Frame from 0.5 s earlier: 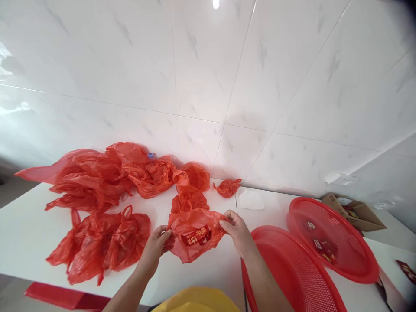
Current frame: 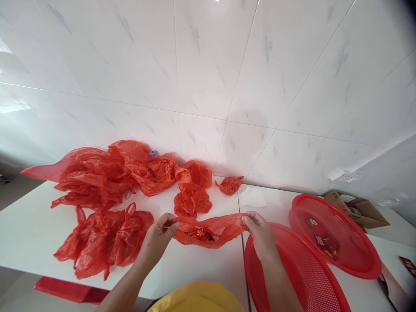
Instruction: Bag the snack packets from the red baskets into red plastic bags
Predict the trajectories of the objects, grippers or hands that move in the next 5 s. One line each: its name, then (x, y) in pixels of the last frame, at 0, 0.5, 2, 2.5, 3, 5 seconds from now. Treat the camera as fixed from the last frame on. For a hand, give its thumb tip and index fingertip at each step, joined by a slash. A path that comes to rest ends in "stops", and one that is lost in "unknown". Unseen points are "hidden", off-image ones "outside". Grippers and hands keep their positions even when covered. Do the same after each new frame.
red plastic bag: (208, 231) (215, 248) (208, 253) (209, 247) (204, 240) (110, 239)
left hand: (181, 223)/(178, 226) (199, 246)/(202, 246) (203, 238)/(202, 241) (191, 245)/(189, 249) (194, 263)/(192, 226) (124, 239)/(118, 222)
right hand: (244, 216)/(244, 219) (235, 222)/(229, 233) (213, 239)/(209, 235) (227, 227)/(222, 225) (210, 252)/(219, 223) unknown

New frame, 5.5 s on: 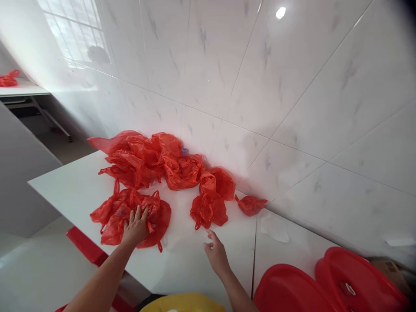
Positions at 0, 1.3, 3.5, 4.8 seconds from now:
red plastic bag: (144, 217) (159, 216) stops
red plastic bag: (209, 210) (223, 264) hidden hidden
left hand: (151, 222)/(146, 208) (207, 229)/(204, 228) unknown
right hand: (206, 245)/(206, 231) (268, 287)/(265, 287) unknown

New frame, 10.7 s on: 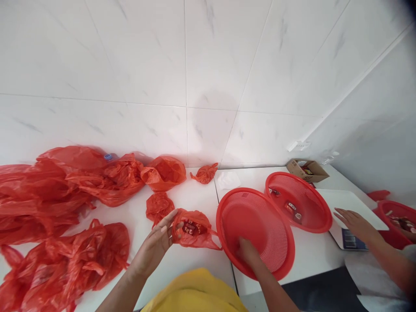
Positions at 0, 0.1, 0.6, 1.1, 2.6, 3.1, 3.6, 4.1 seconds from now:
red plastic bag: (194, 230) (193, 230) (190, 231) (184, 234) (180, 248) (183, 260) (185, 259) (187, 259)
small yellow snack packet: (237, 244) (237, 244) (210, 231) hidden hidden hidden hidden hidden
left hand: (165, 224)/(176, 211) (164, 225)/(175, 212) (163, 226)/(173, 212) (153, 227)/(163, 213) (163, 250)/(175, 240) (175, 251)/(185, 241) (177, 243)/(181, 245) (181, 247)/(182, 247)
right hand: (240, 250)/(238, 247) (240, 247)/(238, 245) (211, 231)/(208, 231) (207, 254)/(205, 250) (209, 218)/(199, 223) (183, 233)/(184, 247) (192, 228)/(182, 243) (192, 240)/(185, 238)

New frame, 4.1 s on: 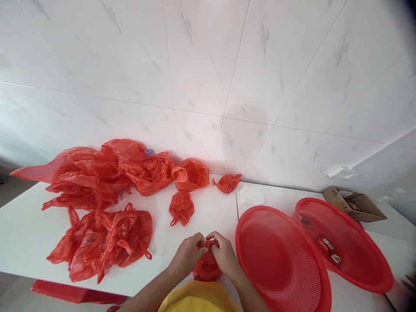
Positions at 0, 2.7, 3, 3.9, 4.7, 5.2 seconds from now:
red plastic bag: (207, 263) (75, 245) (82, 250) (88, 239) stops
red plastic bag: (181, 208) (181, 208) (181, 208) (184, 221) (209, 233) (198, 219)
left hand: (202, 249)/(203, 250) (108, 239)/(89, 226) (112, 249)/(99, 239) (185, 234)/(185, 236) (174, 237)/(181, 230) (162, 228)/(161, 227)

